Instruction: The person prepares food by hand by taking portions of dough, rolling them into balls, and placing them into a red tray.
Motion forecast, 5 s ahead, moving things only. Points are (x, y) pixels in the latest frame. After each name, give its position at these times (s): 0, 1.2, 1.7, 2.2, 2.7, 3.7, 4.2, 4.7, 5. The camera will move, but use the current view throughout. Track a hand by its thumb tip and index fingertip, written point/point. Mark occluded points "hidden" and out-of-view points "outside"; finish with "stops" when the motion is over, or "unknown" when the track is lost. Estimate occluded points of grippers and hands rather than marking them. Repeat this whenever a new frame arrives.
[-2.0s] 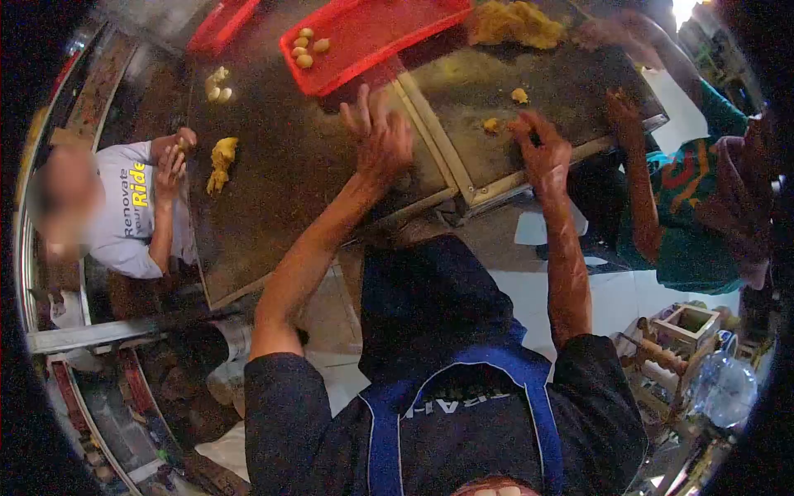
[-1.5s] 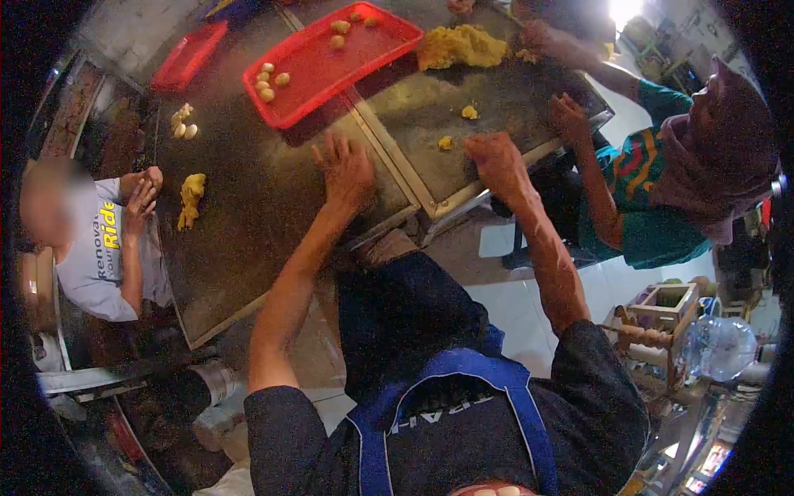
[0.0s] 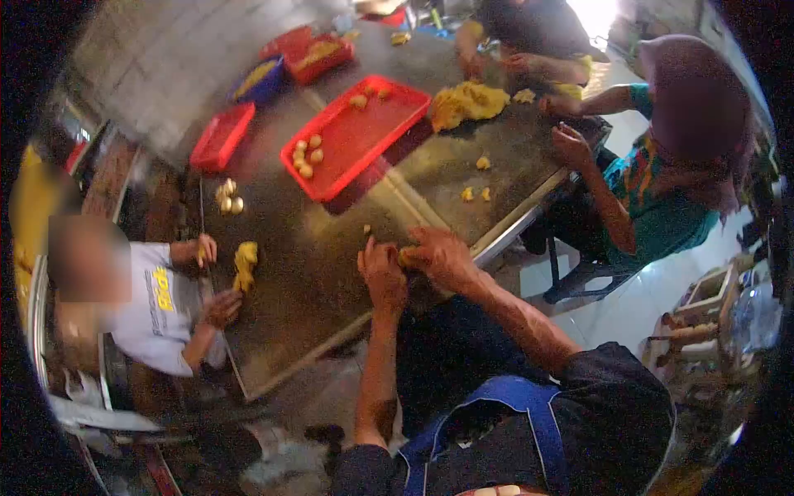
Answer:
yellow dough ball: (407, 257) hidden (410, 238) hidden hidden hidden hidden hidden hidden
left hand: (395, 257)/(393, 252) (420, 243)/(419, 237) (406, 232)/(409, 232) (416, 242)/(412, 237) (422, 239)/(416, 236) (406, 228)/(409, 232) (418, 230)/(411, 234) (414, 231)/(407, 242) (404, 233)/(398, 244)
right hand: (416, 257)/(407, 246) (413, 255)/(406, 243) (413, 240)/(409, 208) (407, 242)/(400, 231) (409, 245)/(401, 234) (406, 253)/(393, 230) (420, 251)/(402, 222) (420, 246)/(418, 218) (467, 205)/(482, 178)

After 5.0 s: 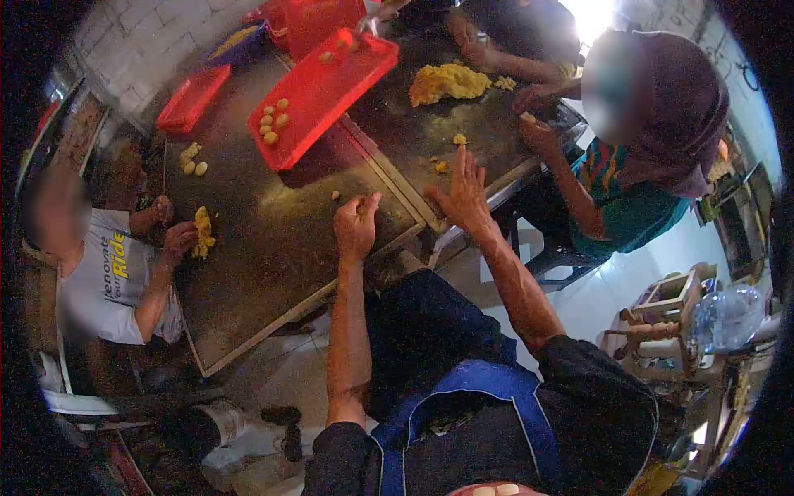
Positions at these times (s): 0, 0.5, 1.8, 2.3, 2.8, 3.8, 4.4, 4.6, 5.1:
yellow dough ball: hidden (351, 205) (347, 213) (351, 214) (355, 215) (362, 218) (367, 217) (367, 217) (264, 85)
left hand: (378, 197)/(370, 209) (373, 196)/(362, 205) (362, 199)/(357, 203) (367, 201)/(360, 208) (350, 200)/(349, 220) (374, 216)/(366, 208) (363, 187)/(353, 181) (359, 183)/(335, 170) (283, 109)/(263, 104)
right hand: (444, 176)/(463, 150) (445, 142)/(447, 138) (430, 99)/(434, 85) (444, 148)/(444, 141) (461, 155)/(455, 142) (457, 163)/(461, 157) (456, 163)/(458, 159) stops

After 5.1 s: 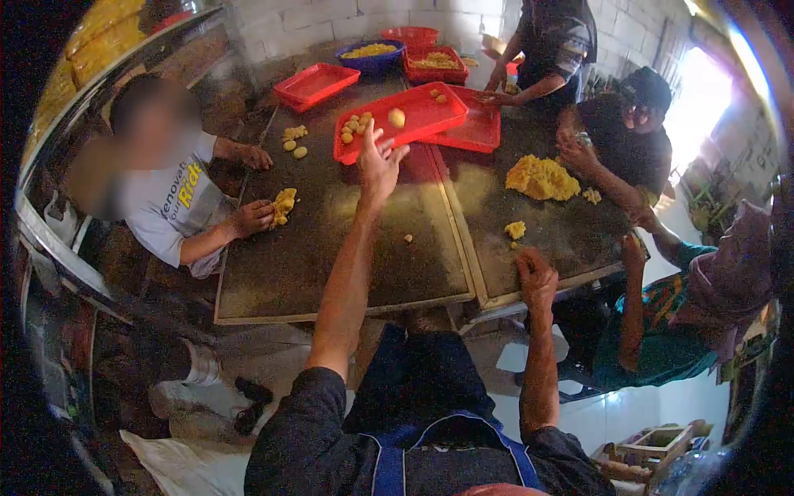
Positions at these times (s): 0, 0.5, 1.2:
left hand: (403, 146)/(387, 132) (405, 241)/(403, 237) (381, 251)/(381, 246)
right hand: (522, 258)/(523, 256) (527, 267)/(526, 255) (423, 271)/(413, 257)

